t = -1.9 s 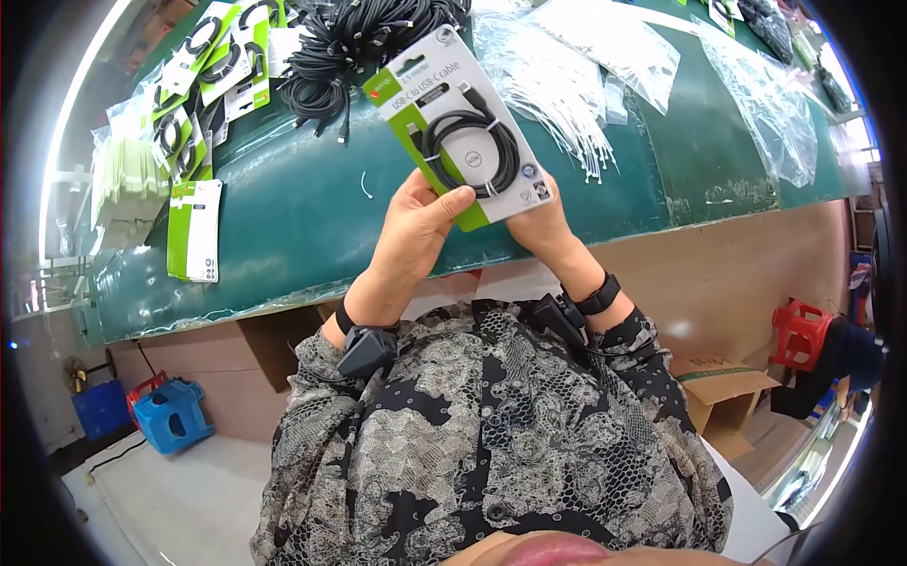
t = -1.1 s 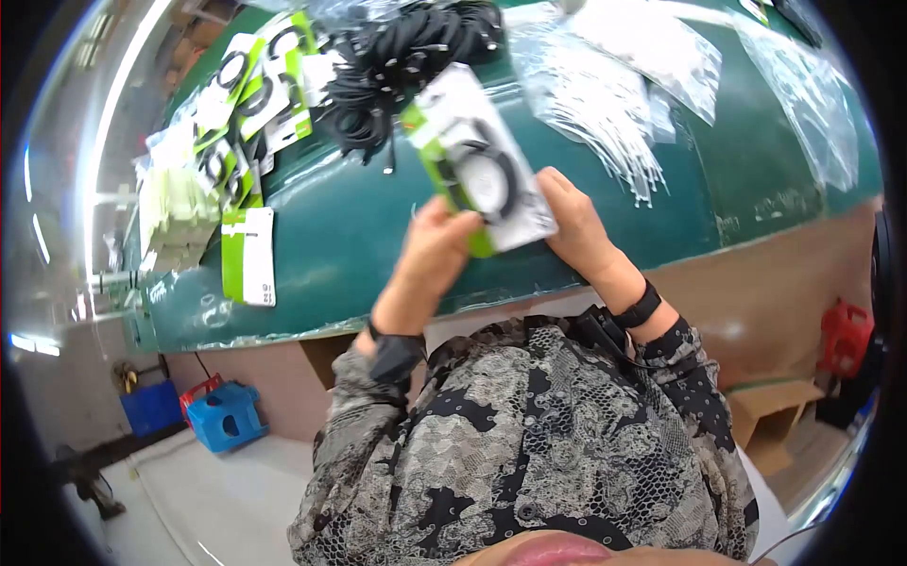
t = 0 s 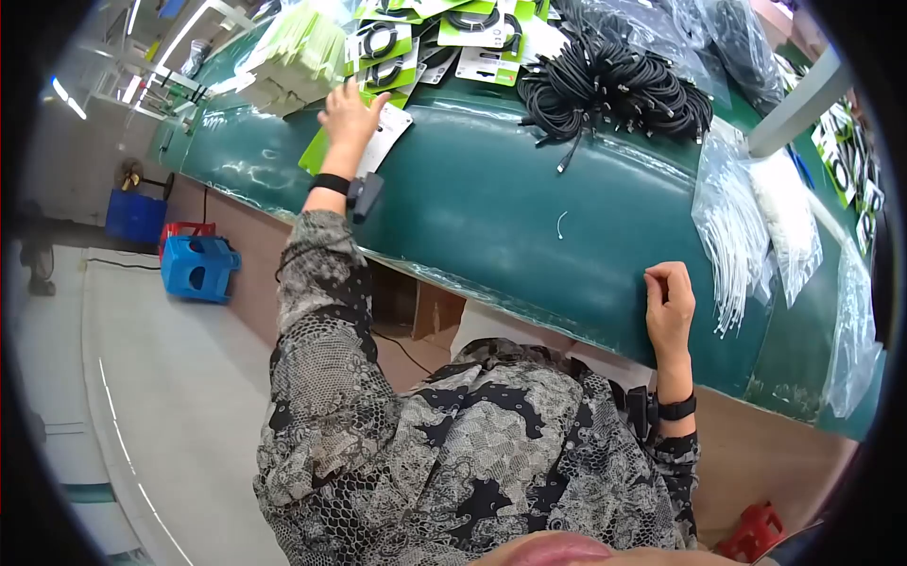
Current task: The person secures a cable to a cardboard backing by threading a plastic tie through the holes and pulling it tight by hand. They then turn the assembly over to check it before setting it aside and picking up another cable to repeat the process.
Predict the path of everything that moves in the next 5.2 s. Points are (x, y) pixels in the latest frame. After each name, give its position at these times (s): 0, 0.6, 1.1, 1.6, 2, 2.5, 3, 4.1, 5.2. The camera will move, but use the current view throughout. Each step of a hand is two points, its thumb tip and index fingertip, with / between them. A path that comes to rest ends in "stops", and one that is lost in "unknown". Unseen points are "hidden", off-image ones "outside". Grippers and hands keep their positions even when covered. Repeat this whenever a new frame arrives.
green and white backing card: (371, 139) (366, 149) (463, 180) (546, 193) (605, 231) (574, 249) (529, 315) (606, 294) (610, 289)
coiled black USB cable: hidden hidden (547, 107) (638, 199) (665, 248) (616, 231) (558, 276) (605, 284) (631, 287)
left hand: (382, 96)/(353, 76) (361, 143)/(331, 103) (459, 215)/(459, 173) (531, 240)/(550, 202) (603, 282)/(614, 236) (542, 302)/(549, 259) (507, 331)/(512, 315) (587, 303)/(599, 293) (593, 295)/(607, 287)
right hand: (651, 276)/(654, 274) (647, 273)/(650, 273) (552, 145)/(549, 124) (652, 217)/(643, 214) (697, 271)/(678, 269) (624, 248)/(615, 226) (570, 299)/(571, 266) (612, 336)/(600, 311) (625, 320)/(620, 304)

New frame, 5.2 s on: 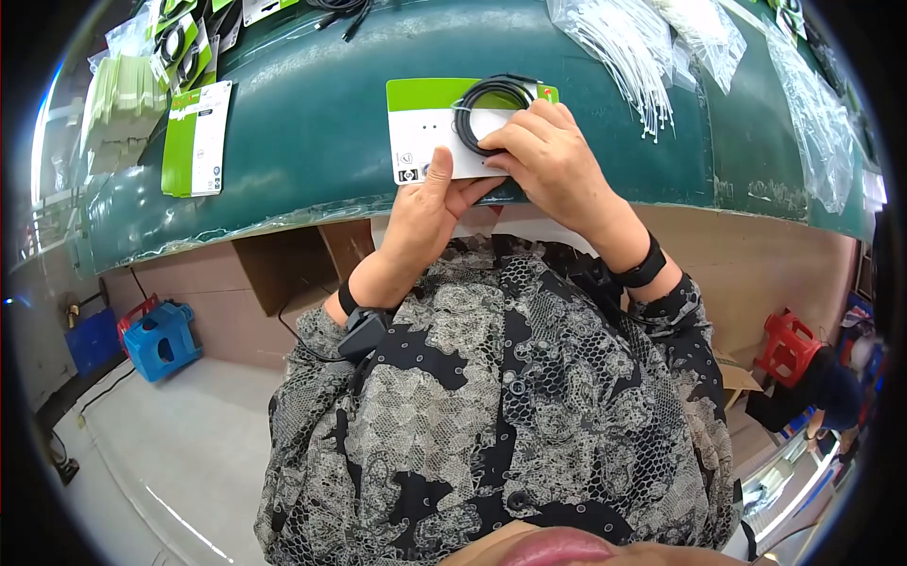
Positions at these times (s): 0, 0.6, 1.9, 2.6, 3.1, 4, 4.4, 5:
green and white backing card: (468, 130) (467, 129) (472, 100) (515, 38) (502, 22) (413, 15) (461, 21) (524, 37)
coiled black USB cable: (495, 116) (477, 116) (446, 85) (456, 31) (454, 21) hidden hidden (459, 18)
white plastic zip tie: hidden hidden (649, 87) (576, 144) (544, 76) (515, 82) (516, 83) (474, 59)
left hand: (448, 146)/(468, 131) (459, 151)/(459, 129) (437, 112)/(441, 93) (452, 64)/(470, 48) (441, 48)/(467, 50) (436, 51)/(444, 49) unknown
right hand: (508, 158)/(489, 142) (506, 156)/(487, 141) (639, 72)/(646, 76) (573, 113)/(571, 107) (563, 125)/(567, 116) (565, 114)/(580, 109) (566, 118)/(577, 103) (537, 124)/(540, 106)

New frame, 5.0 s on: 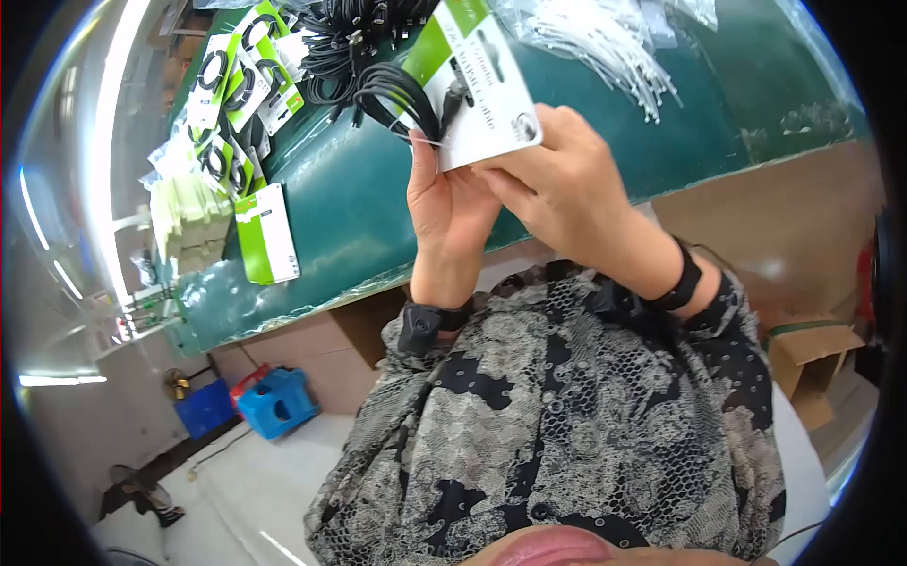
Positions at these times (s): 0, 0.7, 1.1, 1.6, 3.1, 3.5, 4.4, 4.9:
green and white backing card: (465, 88) (500, 96) (490, 105) (476, 120) (523, 228) (531, 230) (454, 117) (445, 122)
coiled black USB cable: (400, 102) (458, 97) (456, 107) (454, 119) hidden hidden (465, 116) (455, 116)
white plastic zip tie: (419, 139) (480, 172) (506, 188) (504, 198) hidden hidden (478, 121) (474, 137)
left hand: (422, 127)/(444, 100) (468, 128)/(476, 106) (463, 136)/(468, 114) (463, 150)/(462, 126) (495, 237)/(475, 211) (495, 240)/(487, 216) (469, 155)/(449, 128) (460, 154)/(440, 128)
right hand: (501, 169)/(493, 153) (522, 132)/(521, 107) (533, 142)/(525, 104) (570, 132)/(552, 91) (539, 207)/(524, 180) (547, 241)/(527, 206) (494, 141)/(478, 127) (514, 146)/(484, 131)

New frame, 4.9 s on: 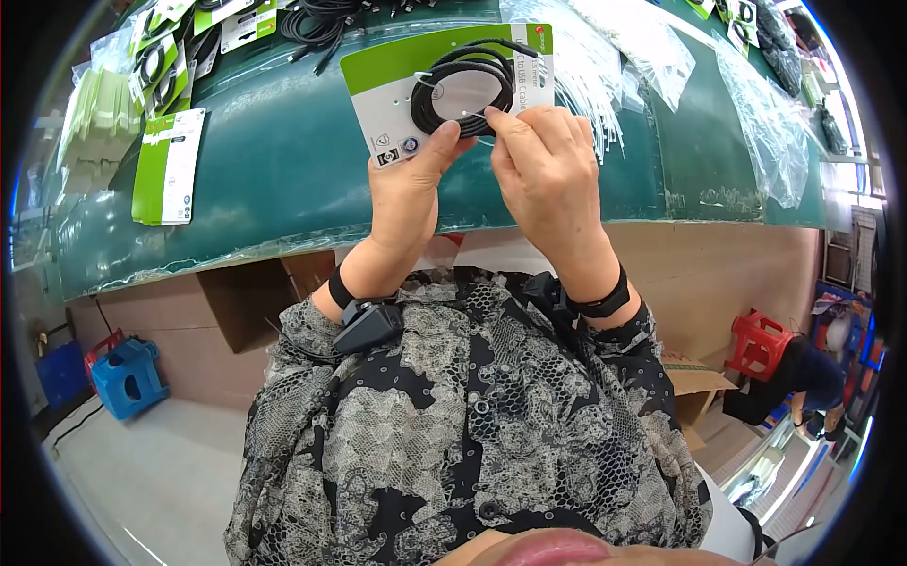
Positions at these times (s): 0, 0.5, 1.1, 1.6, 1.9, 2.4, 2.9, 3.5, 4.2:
green and white backing card: (449, 93) (450, 94) (455, 100) (464, 101) (474, 116) (467, 111) (446, 91) (469, 121) (467, 146)
coiled black USB cable: (462, 92) (469, 98) (471, 104) (457, 100) (471, 116) (459, 112) (439, 97) (490, 130) (503, 156)
white plastic zip tie: (478, 116) (472, 117) (473, 125) (466, 147) (473, 162) (468, 151) (461, 128) (509, 104) (515, 136)
left hand: (452, 127)/(438, 97) (456, 129)/(443, 103) (458, 136)/(447, 121) (438, 141)/(439, 120) (452, 155)/(449, 130) (443, 152)/(440, 122) (438, 149)/(435, 114) (449, 121)/(492, 128) (454, 145)/(478, 143)
right hand: (508, 138)/(495, 114) (502, 140)/(489, 118) (489, 135)/(490, 123) (538, 120)/(545, 90) (478, 156)/(480, 113) (479, 138)/(492, 100) (504, 112)/(482, 104) (536, 121)/(545, 118) (490, 188)/(498, 178)

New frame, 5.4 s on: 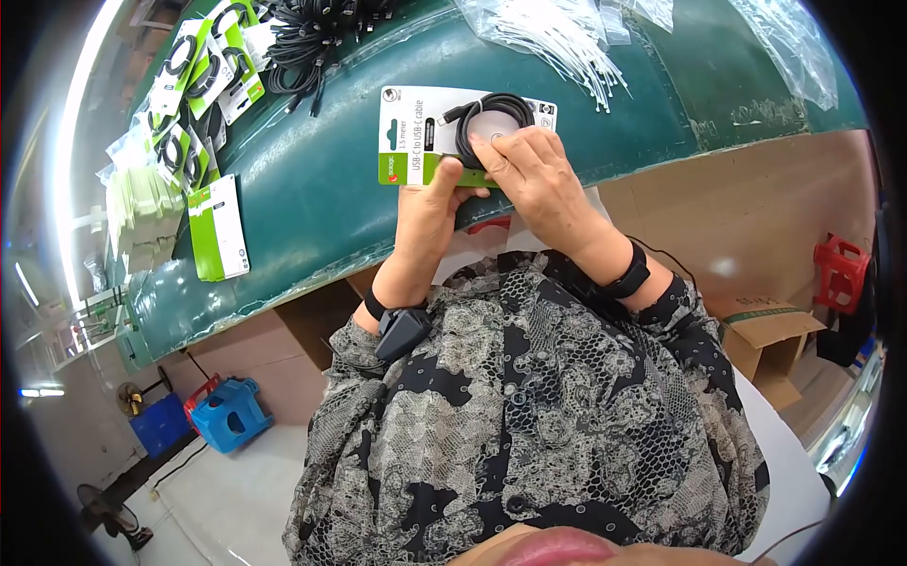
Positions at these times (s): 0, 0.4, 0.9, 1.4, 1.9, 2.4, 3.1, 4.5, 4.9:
green and white backing card: (466, 137) (465, 140) (451, 144) (441, 141) (450, 124) (439, 109) (452, 93) (422, 40) (467, 56)
coiled black USB cable: (495, 129) (486, 129) (482, 135) (467, 134) (471, 119) (446, 105) (458, 85) hidden (449, 59)
white plastic zip tie: (480, 105) (475, 105) (471, 107) (450, 103) (459, 89) (428, 78) (438, 61) hidden (432, 37)
white plastic zip tie: hidden hidden hidden hidden hidden (559, 70) (560, 23) (466, 40) (464, 74)
left hand: (456, 156)/(457, 139) (458, 161)/(456, 142) (471, 162)/(453, 138) (452, 159)/(449, 140) (434, 150)/(447, 132) (404, 130)/(399, 113) (417, 115)/(418, 99) (412, 96)/(433, 81) (414, 100)/(437, 86)
right hand: (501, 177)/(479, 139) (494, 181)/(475, 148) (506, 123)/(511, 97) (490, 119)/(492, 91) (495, 159)/(482, 147) (573, 71)/(560, 60) (561, 22)/(551, 21) (456, 97)/(457, 92) (480, 96)/(475, 68)

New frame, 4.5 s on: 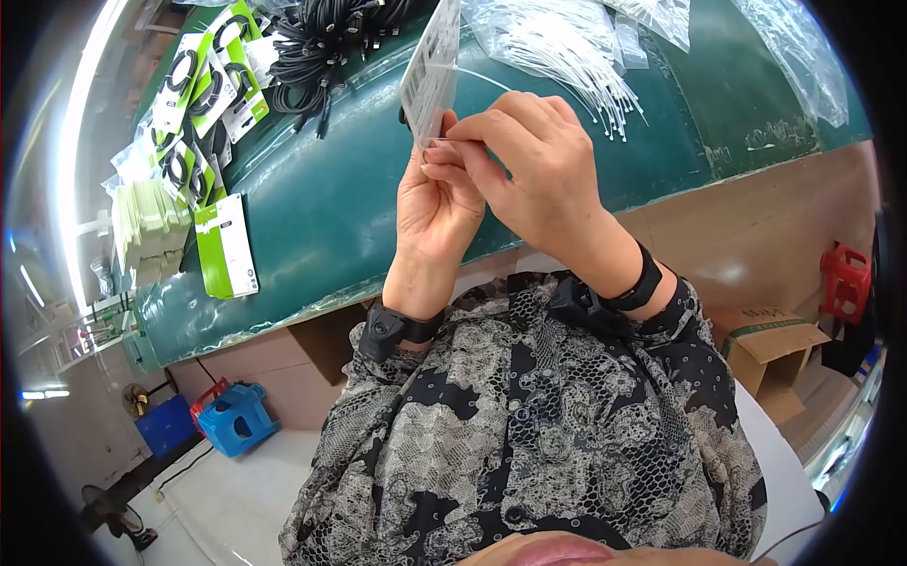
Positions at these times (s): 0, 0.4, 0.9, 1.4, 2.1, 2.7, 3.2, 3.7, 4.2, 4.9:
green and white backing card: (431, 68) (478, 85) (447, 104) (455, 120) (455, 144) (514, 237) (508, 239) (505, 240) (460, 200) (436, 151)
coiled black USB cable: hidden (460, 88) (455, 93) (472, 107) (499, 127) hidden hidden hidden (507, 168) (482, 137)
white plastic zip tie: hidden (442, 64) (425, 67) (442, 80) (445, 85) (485, 134) (508, 140) (485, 124) (444, 99) (463, 107)
white plastic zip tie: (479, 76) (476, 113) (473, 156) (490, 147) (496, 191) hidden hidden hidden (493, 240) (486, 195)
left hand: (421, 128)/(443, 114) (424, 132)/(447, 117) (413, 143)/(422, 120) (430, 156)/(437, 132) (449, 193)/(429, 168) (496, 265)/(470, 231) (490, 262)/(470, 234) (481, 258)/(469, 240) (455, 223)/(441, 211) (435, 196)/(393, 167)
right hand: (468, 139)/(470, 135) (492, 135)/(489, 105) (503, 154)/(493, 143) (504, 161)/(497, 157) (516, 198)/(507, 194) (523, 219)/(520, 181) (518, 227)/(511, 181) (513, 248)/(498, 214) (527, 263)/(519, 247) (506, 181)/(504, 170)

